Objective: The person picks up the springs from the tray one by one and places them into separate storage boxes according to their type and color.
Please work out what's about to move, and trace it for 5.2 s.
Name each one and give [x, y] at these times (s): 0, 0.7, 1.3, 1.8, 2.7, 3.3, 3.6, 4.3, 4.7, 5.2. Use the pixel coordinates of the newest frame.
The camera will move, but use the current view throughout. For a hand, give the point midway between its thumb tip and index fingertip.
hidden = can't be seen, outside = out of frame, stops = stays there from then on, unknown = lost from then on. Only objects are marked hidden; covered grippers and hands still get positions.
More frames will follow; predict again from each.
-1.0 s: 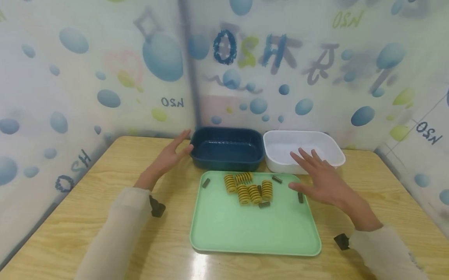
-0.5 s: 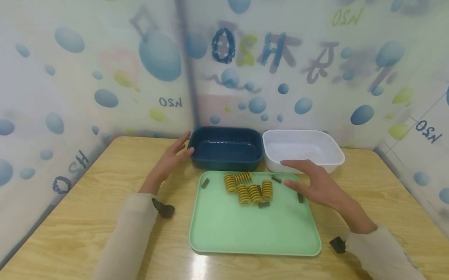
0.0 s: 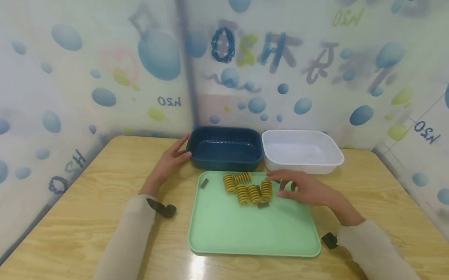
yellow coil spring: [266, 191] [269, 193] [277, 196] [276, 196] [277, 196] [277, 190] [275, 181] [262, 162] [250, 153] [241, 150]
right hand: [269, 186] [269, 195] [273, 197] [273, 197] [273, 197] [273, 191] [272, 182] [258, 165] [247, 155] [237, 151]

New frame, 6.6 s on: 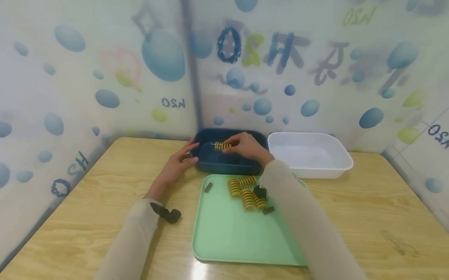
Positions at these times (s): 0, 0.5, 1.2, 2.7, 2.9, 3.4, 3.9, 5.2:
yellow coil spring: [223, 146] [217, 143] [211, 147] [215, 143] stops
right hand: [219, 148] [213, 145] [209, 149] [219, 146] [227, 144] [240, 145] [252, 158] [258, 202]

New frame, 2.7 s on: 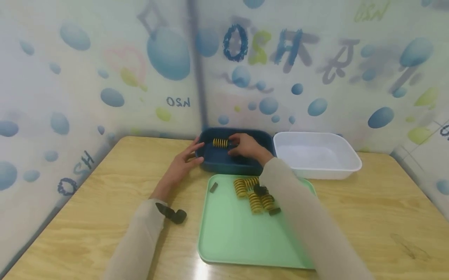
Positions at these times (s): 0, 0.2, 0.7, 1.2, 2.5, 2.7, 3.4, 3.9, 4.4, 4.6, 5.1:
yellow coil spring: [267, 201] [267, 201] [267, 201] [267, 201] [267, 201] [268, 200] [271, 197] [272, 194] stops
right hand: [224, 145] [232, 143] [246, 145] [259, 158] [265, 202] [264, 203] [266, 198] stops

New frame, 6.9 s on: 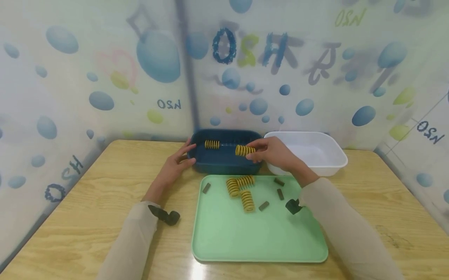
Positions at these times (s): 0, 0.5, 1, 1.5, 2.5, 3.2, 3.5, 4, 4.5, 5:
yellow coil spring: [246, 151] [239, 145] [234, 145] [231, 146] [229, 150] [229, 149] stops
right hand: [242, 153] [235, 147] [230, 146] [227, 147] [226, 151] [227, 148] [228, 146] [229, 144] [230, 141] [235, 134]

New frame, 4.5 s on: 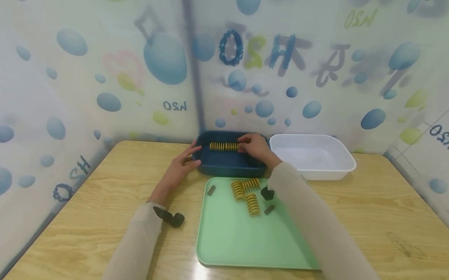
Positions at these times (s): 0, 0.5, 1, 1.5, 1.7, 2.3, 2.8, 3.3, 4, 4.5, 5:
right hand: [235, 143] [240, 136] [252, 143] [273, 163] [281, 169] [300, 191] [304, 202] [304, 204] stops

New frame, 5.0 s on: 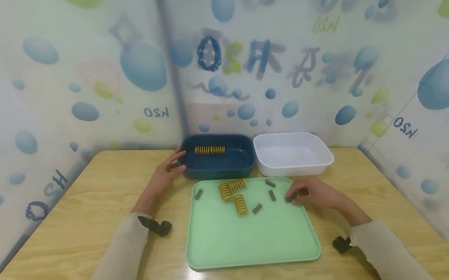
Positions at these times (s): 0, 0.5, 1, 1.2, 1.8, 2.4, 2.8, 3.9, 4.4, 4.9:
small dark gray spring: [290, 198] [290, 199] [289, 196] [288, 190] [286, 166] [280, 156] [275, 154] [269, 156] stops
right hand: [286, 200] [285, 200] [284, 199] [284, 192] [283, 169] [276, 159] [271, 156] [265, 157] [266, 157] [267, 152]

